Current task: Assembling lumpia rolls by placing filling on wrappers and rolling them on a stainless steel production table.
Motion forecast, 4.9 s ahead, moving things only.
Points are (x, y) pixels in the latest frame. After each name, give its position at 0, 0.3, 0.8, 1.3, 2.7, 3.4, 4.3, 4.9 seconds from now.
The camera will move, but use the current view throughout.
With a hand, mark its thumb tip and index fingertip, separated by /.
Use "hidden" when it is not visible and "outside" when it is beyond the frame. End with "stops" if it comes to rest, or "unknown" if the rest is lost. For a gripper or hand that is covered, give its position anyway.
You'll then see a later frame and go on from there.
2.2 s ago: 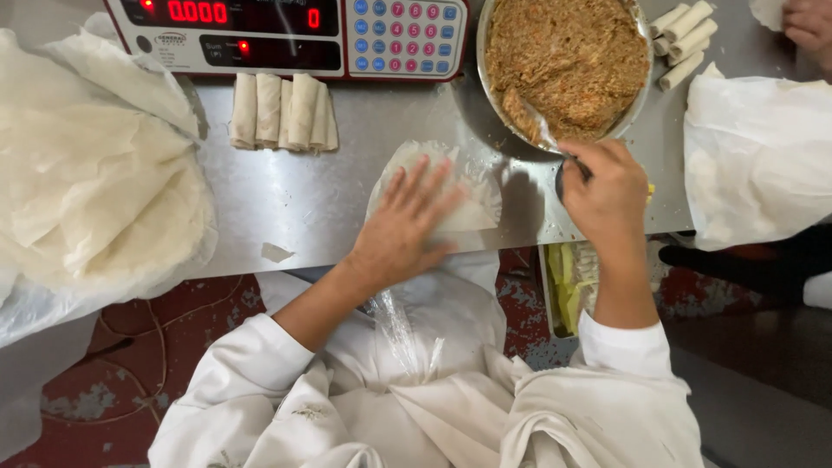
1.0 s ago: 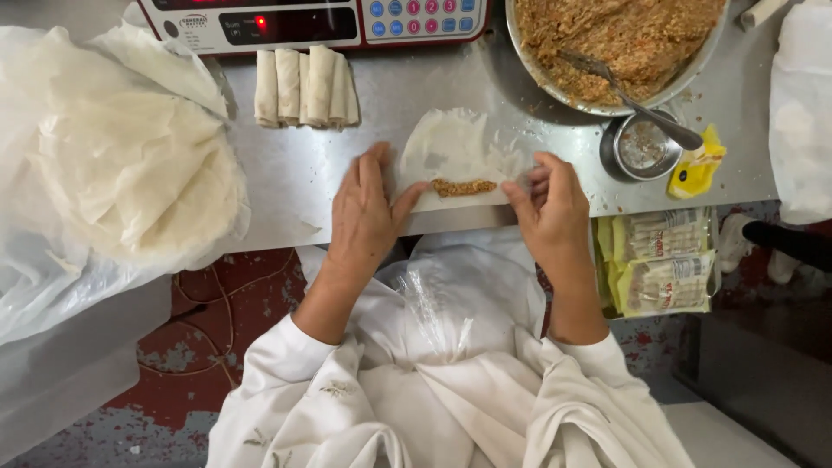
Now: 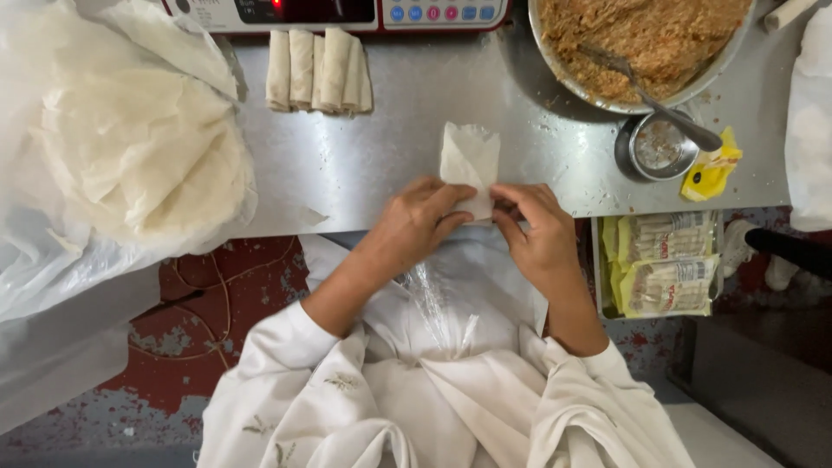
lumpia wrapper: (469, 173) (473, 171) (475, 155) (475, 145) (307, 42) (312, 55) stops
lumpia wrapper: hidden hidden hidden hidden hidden (92, 86) (465, 170) (478, 154)
left hand: (473, 216)/(475, 191) (475, 198)/(474, 179) (474, 174)/(469, 166) (471, 175)/(482, 161) (316, 69)/(295, 53) (63, 55)/(81, 69) (446, 146)/(454, 141) (440, 189)/(445, 183)
right hand: (492, 209)/(492, 185) (477, 216)/(481, 212) (468, 181)/(476, 170) (480, 166)/(482, 162) (457, 157)/(463, 133) (457, 159)/(460, 143) (464, 211)/(481, 155) (492, 183)/(500, 161)

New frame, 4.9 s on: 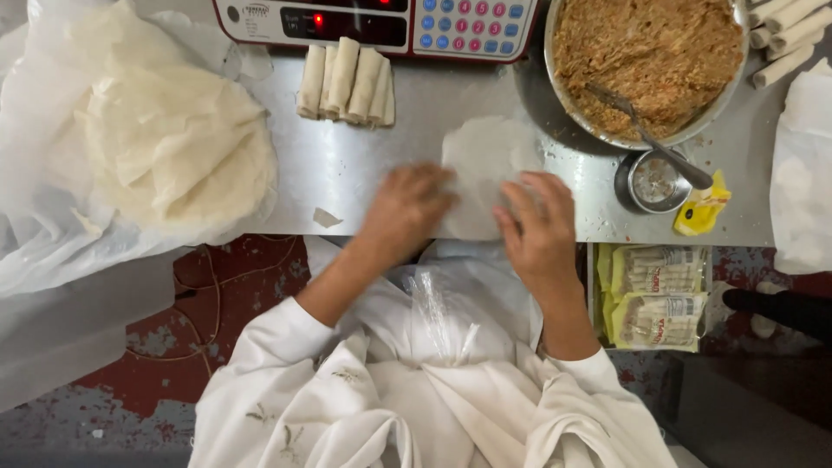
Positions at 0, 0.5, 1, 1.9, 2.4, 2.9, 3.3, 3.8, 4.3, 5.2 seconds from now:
metal fork: (647, 138) (647, 138) (647, 138) (647, 138) (647, 138) (637, 121) (649, 142) (643, 116) (510, 199) (639, 138)
lumpia wrapper: (486, 175) (477, 185) (479, 180) (474, 177) (472, 166) (472, 166) (472, 166) (472, 166) (472, 166) (468, 171)
left hand: (449, 205)/(453, 200) (437, 181)/(424, 174) (492, 168)/(481, 108) (441, 197)/(437, 201) (492, 248)/(515, 193) (471, 273)/(518, 216) (473, 268)/(519, 215) (477, 268)/(530, 216) (486, 204)/(486, 170) (420, 170)/(416, 170)
right hand: (498, 203)/(506, 183) (486, 148)/(503, 124) (474, 177)/(488, 164) (526, 215)/(512, 212) (612, 191)/(637, 174) (624, 147)/(631, 140) (689, 179)/(658, 154) (671, 158)/(652, 131) (539, 213)/(517, 209) (523, 191)/(527, 195)

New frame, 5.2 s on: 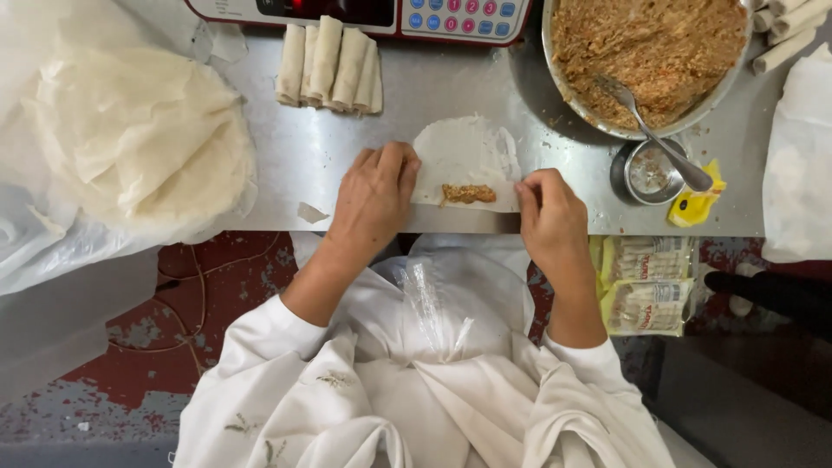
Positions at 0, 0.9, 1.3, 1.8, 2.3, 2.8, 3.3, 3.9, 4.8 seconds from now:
lumpia wrapper: (465, 165) (463, 174) (461, 177) (459, 177) (459, 181) (461, 180) (466, 169) (467, 165) (445, 165)
left hand: (413, 162)/(409, 162) (427, 196)/(400, 137) (481, 219)/(485, 189) (493, 257)/(488, 196) (448, 218)/(464, 195) (459, 236)/(468, 203) (467, 187)/(465, 176) (443, 175)/(463, 152) (450, 186)/(448, 152)
right hand: (521, 184)/(525, 188) (517, 205)/(550, 179) (512, 197)/(536, 159) (483, 195)/(479, 149) (473, 219)/(478, 197) (467, 219)/(469, 220) (464, 199)/(472, 184) (480, 159)/(477, 155) (461, 157)/(460, 145)

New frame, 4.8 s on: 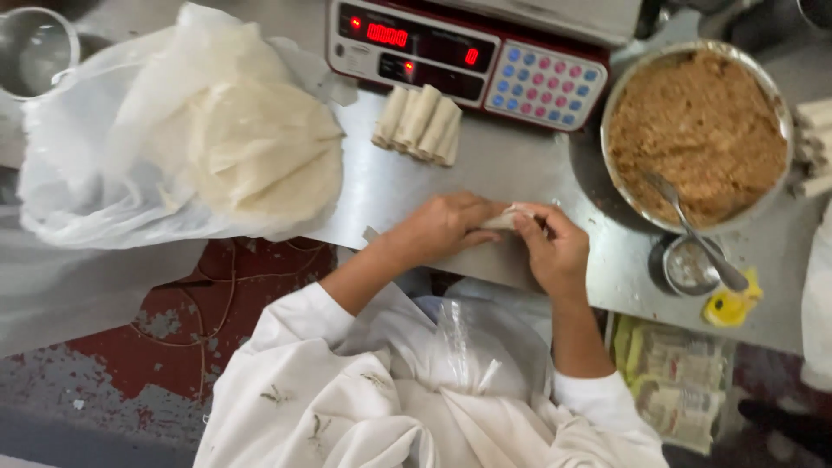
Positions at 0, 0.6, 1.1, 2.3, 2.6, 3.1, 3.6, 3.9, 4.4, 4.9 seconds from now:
lumpia wrapper: (499, 220) (401, 102) (396, 112) stops
lumpia wrapper: hidden hidden (262, 102) (210, 87) (150, 78) (451, 246) (519, 248) (491, 285) (492, 275) (544, 259)
left hand: (502, 238)/(506, 208) (396, 116)/(391, 109) (275, 126)/(291, 134) (189, 81)/(161, 73) outside/(97, 12) (468, 219)/(461, 192) (497, 299)/(502, 267) (495, 245)/(502, 244) (505, 270)/(498, 249) (519, 222)/(517, 220)
right hand: (516, 215)/(516, 205) (484, 224)/(491, 210) (480, 223)/(483, 210) (477, 227)/(478, 219) (477, 228)/(478, 218) (499, 247)/(512, 238) (552, 297)/(534, 293) (527, 297)/(538, 284) (540, 291)/(548, 284) (574, 269)/(592, 271)

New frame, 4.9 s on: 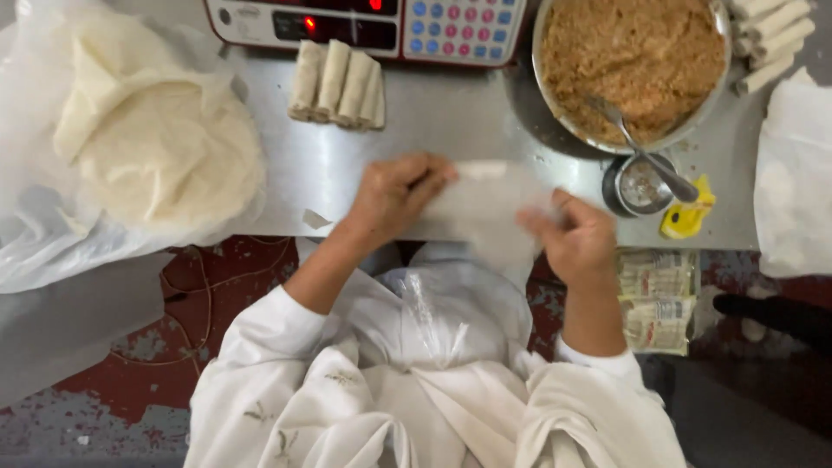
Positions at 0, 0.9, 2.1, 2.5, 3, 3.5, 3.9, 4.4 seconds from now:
metal fork: (637, 149) (637, 149) (603, 140) (524, 213) (631, 146) stops
lumpia wrapper: (487, 208) (477, 177) (477, 177) (477, 177) (477, 177) (470, 194) (469, 187) (463, 178)
left hand: (450, 175)/(449, 174) (466, 271)/(515, 219) (488, 232)/(505, 179) (474, 212)/(475, 191) (413, 189)/(398, 168) (429, 222)/(399, 174) (490, 235)/(487, 214) (485, 231)/(481, 204)
right hand: (522, 212)/(540, 210) (598, 191)/(617, 172) (629, 162)/(616, 145) (570, 228)/(545, 224) (564, 187)/(568, 187) (516, 233)/(564, 205) (534, 205)/(560, 182) (474, 193)/(471, 157)

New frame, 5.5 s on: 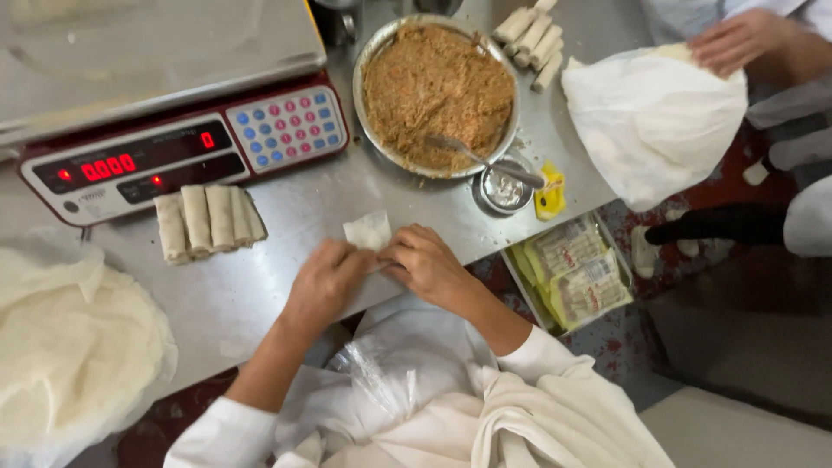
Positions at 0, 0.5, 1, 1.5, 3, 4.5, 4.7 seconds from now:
lumpia wrapper: (369, 238) (367, 232) (367, 229) (362, 232) (149, 215) (167, 223) (167, 223)
lumpia wrapper: hidden hidden hidden hidden hidden (368, 226) (425, 196)
left hand: (368, 263)/(372, 257) (359, 265)/(363, 240) (349, 233)/(350, 222) (363, 246)/(359, 220) (184, 225)/(143, 216) (300, 270)/(287, 255) (160, 278)/(74, 296)
right hand: (379, 270)/(382, 258) (375, 239)/(375, 239) (384, 220)/(378, 218) (376, 212)/(366, 211) (343, 269)/(339, 249) (385, 222)/(381, 207) (448, 195)/(439, 198)

